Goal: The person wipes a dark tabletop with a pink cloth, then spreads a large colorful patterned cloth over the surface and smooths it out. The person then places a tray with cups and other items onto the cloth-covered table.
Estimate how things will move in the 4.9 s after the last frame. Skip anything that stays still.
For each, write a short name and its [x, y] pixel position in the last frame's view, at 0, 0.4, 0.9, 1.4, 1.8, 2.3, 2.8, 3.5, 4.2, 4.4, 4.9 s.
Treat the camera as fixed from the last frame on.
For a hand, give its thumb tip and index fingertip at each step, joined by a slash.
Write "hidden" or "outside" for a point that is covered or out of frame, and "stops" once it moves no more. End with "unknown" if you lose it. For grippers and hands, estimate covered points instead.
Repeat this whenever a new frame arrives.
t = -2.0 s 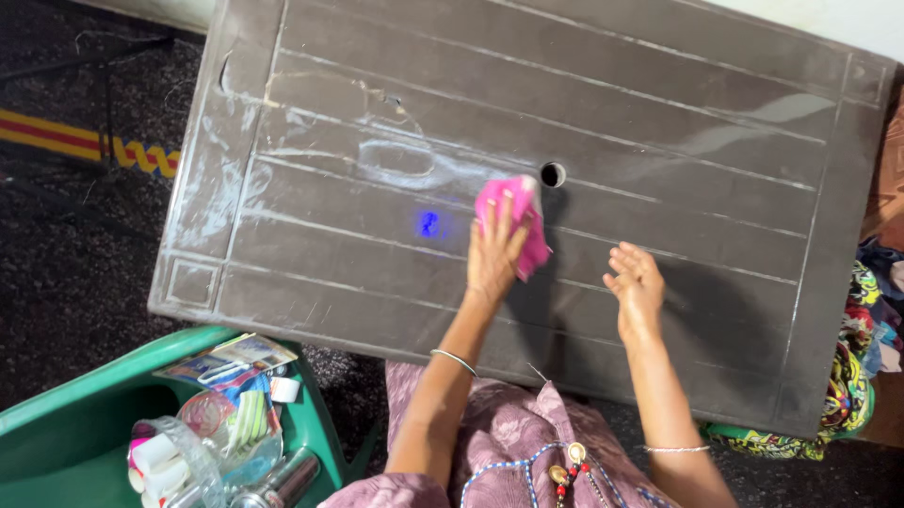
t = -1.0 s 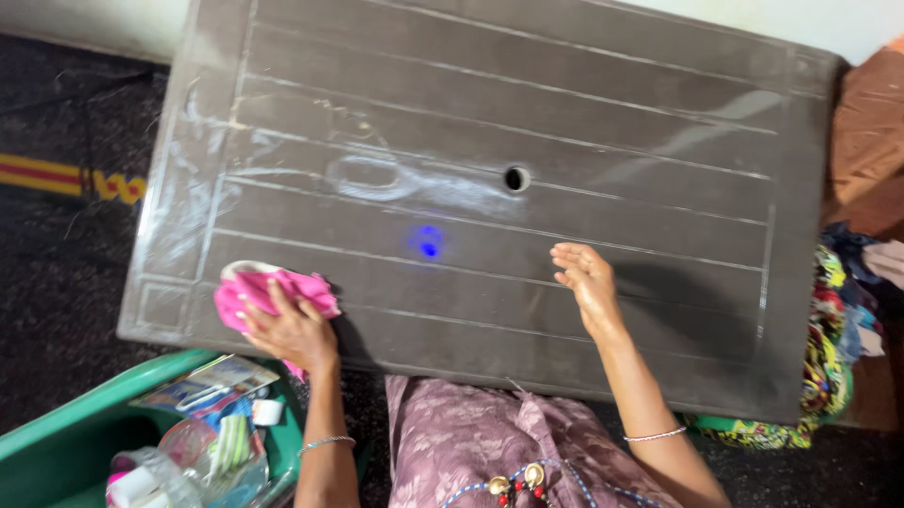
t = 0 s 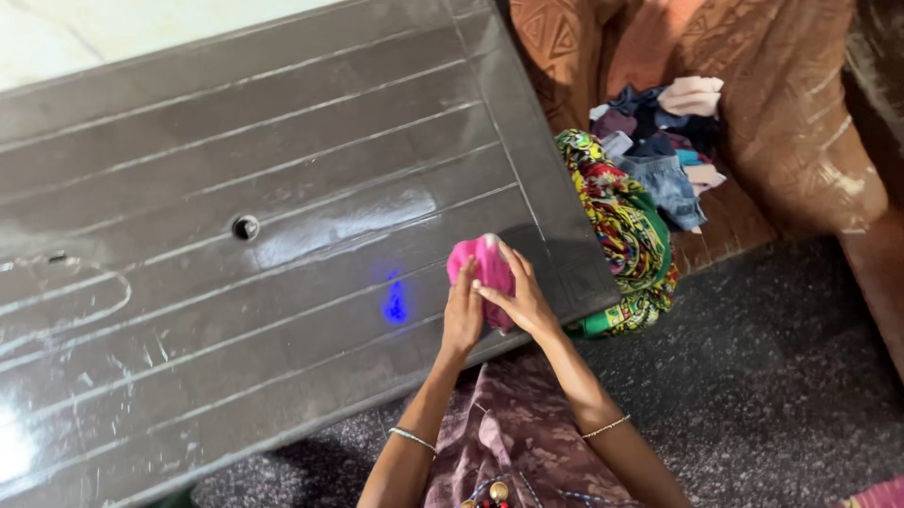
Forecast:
pink wiping cloth: [482, 275] [493, 285] [529, 257] [561, 196] [588, 44] outside stops
large colorful patterned cloth: [621, 233] [621, 233] [621, 233] [621, 233] [621, 233] [621, 233] [664, 153] [406, 239] [426, 209] [396, 220] [311, 206]
left hand: [477, 288]/[469, 258] [456, 259]/[465, 251] [480, 230]/[474, 210] [513, 181]/[507, 149] [530, 152]/[529, 113] [531, 145]/[523, 107] [539, 154]/[532, 117] [338, 326]/[331, 307] [289, 301]/[261, 289] [77, 269]/[78, 258] outside
right hand: [482, 291]/[501, 244] [502, 294]/[495, 258] [559, 249]/[552, 221] [601, 167]/[597, 147] outside [600, 115]/[600, 84] [718, 80]/[759, 57] [335, 206]/[322, 167] [469, 240]/[464, 192] [473, 209]/[466, 190] [427, 237]/[422, 232]

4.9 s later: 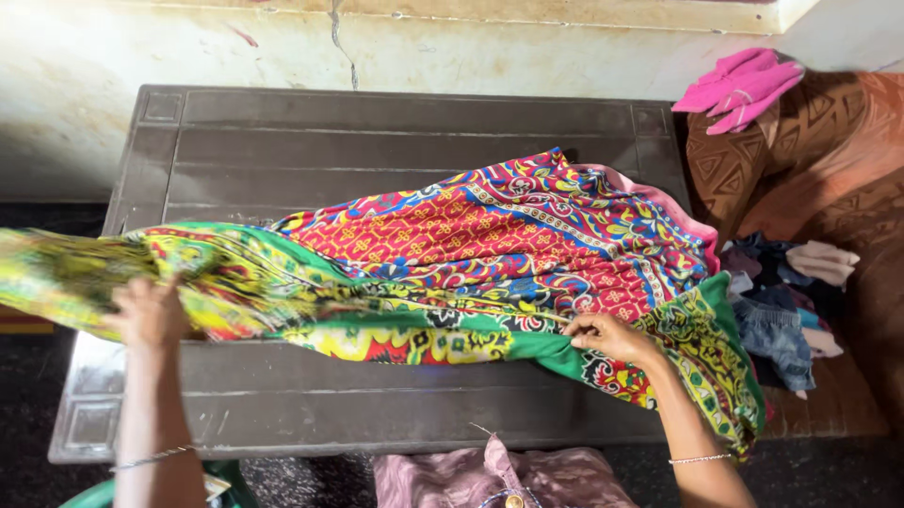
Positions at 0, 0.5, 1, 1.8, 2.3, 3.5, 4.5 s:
large colorful patterned cloth: [459, 275] [451, 267] [446, 294] [417, 318] [393, 321] [383, 315] [471, 304]
left hand: [178, 293]/[179, 263] [376, 314]/[379, 287] [282, 365]/[284, 353] [222, 324]/[230, 310] [167, 332]/[157, 331] [168, 314]/[164, 304] [376, 247]/[361, 241]
right hand: [574, 337]/[569, 330] [564, 344]/[562, 316] [495, 404]/[494, 376] [573, 382]/[579, 361] [509, 329]/[506, 305] [475, 271]/[476, 256] [662, 310]/[678, 257]

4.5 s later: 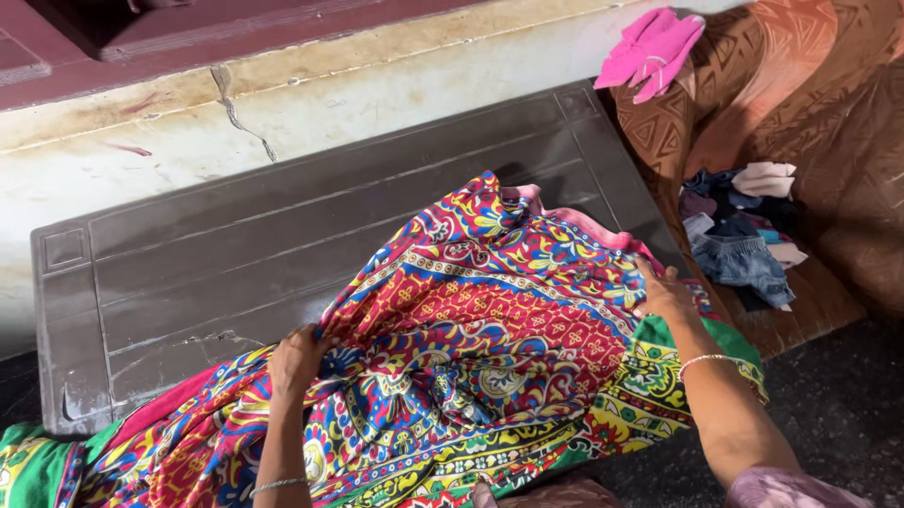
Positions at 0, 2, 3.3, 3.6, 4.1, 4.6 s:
large colorful patterned cloth: [445, 367] [355, 332] [373, 353] [366, 363] [337, 369] [369, 350]
left hand: [327, 337]/[310, 333] outside outside outside outside [248, 468]/[231, 439]
right hand: [638, 316]/[639, 258] [644, 342]/[683, 346] [659, 386]/[673, 376] [685, 382]/[701, 369] [645, 341]/[644, 314] [626, 347]/[610, 340]

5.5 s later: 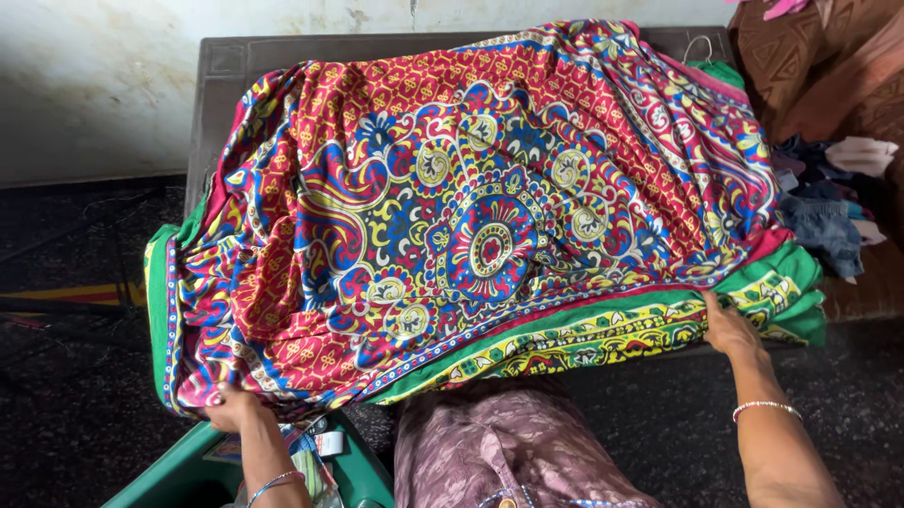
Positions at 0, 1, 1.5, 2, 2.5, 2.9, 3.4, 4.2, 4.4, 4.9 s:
large colorful patterned cloth: [473, 226] [457, 156] [475, 169] [517, 322] [477, 247] [514, 151] [518, 204] [529, 216] [510, 209] [492, 211]
left hand: [215, 377]/[216, 396] [330, 266]/[340, 274] [224, 254]/[246, 227] [110, 428]/[56, 396] [130, 70]/[102, 22] [332, 191]/[321, 149] [273, 305]/[257, 309] [209, 314]/[218, 320] [77, 328]/[92, 338] [182, 350]/[170, 345]
right hand: [705, 335]/[702, 284] [676, 193]/[667, 179] [873, 201]/[836, 180] outside outside [694, 185]/[711, 132] [669, 313]/[662, 310] [675, 295]/[669, 287] [787, 265]/[783, 261] [658, 266]/[674, 257]

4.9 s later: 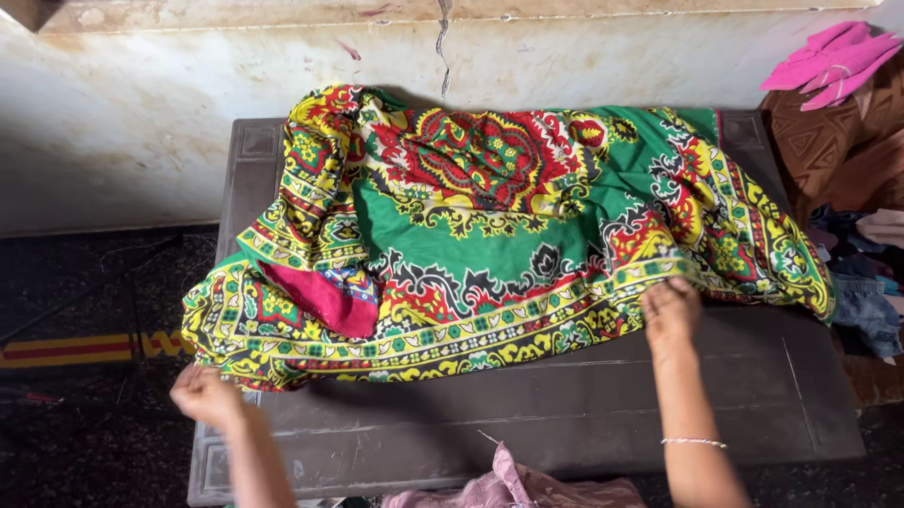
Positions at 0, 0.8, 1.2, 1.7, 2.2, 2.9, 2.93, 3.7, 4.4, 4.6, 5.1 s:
large colorful patterned cloth: [494, 233] [476, 220] [496, 211] [522, 216] [522, 225] [551, 249] [551, 250] [557, 254] [524, 211] [527, 200] [531, 191]
left hand: [214, 367]/[204, 362] [488, 312]/[491, 304] [480, 328]/[470, 324] [577, 345]/[567, 308] [537, 304]/[535, 296] [533, 392]/[525, 385] [534, 395]/[525, 389] [566, 353]/[563, 334] [645, 238]/[641, 185] [640, 250]/[635, 186] [641, 249]/[638, 184]
right hand: [657, 282]/[672, 273] [520, 341]/[521, 304] [655, 293]/[660, 283] [762, 267]/[780, 248] [792, 275]/[787, 264] [891, 315]/[885, 300] [892, 317]/[884, 303] [841, 324]/[839, 307] [748, 151]/[746, 143] [727, 136]/[725, 116] [736, 105]/[745, 100]

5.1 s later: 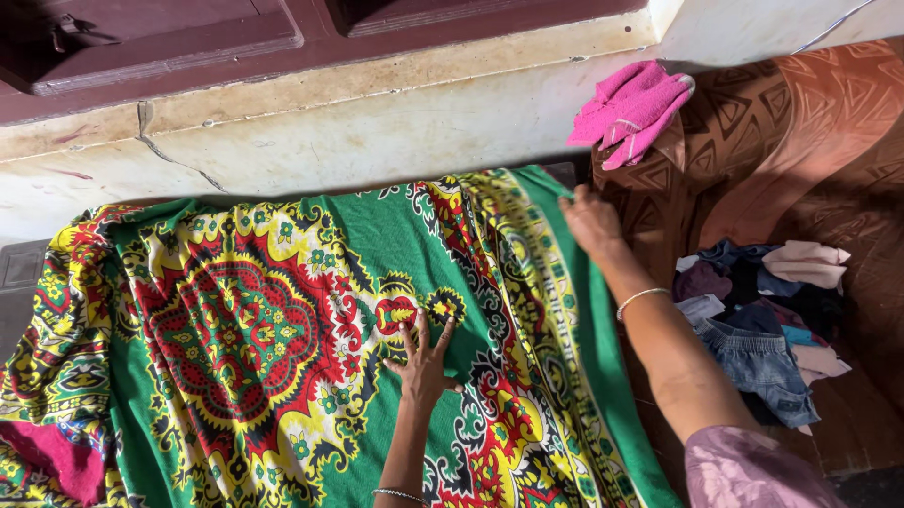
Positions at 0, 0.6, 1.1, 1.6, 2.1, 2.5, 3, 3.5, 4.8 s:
large colorful patterned cloth: [325, 346] [330, 346] [328, 345] [321, 344] [323, 391] [299, 451] [297, 503] outside outside
left hand: [459, 395]/[452, 318] [462, 395]/[454, 318] [464, 392]/[457, 315] [460, 388]/[451, 312] [447, 411]/[434, 374] outside/[405, 507] outside outside outside
right hand: [566, 205]/[578, 196] [582, 237]/[566, 208] [573, 216]/[561, 198] [556, 240]/[558, 217] [554, 394]/[557, 366] [591, 504]/[596, 478] outside outside outside

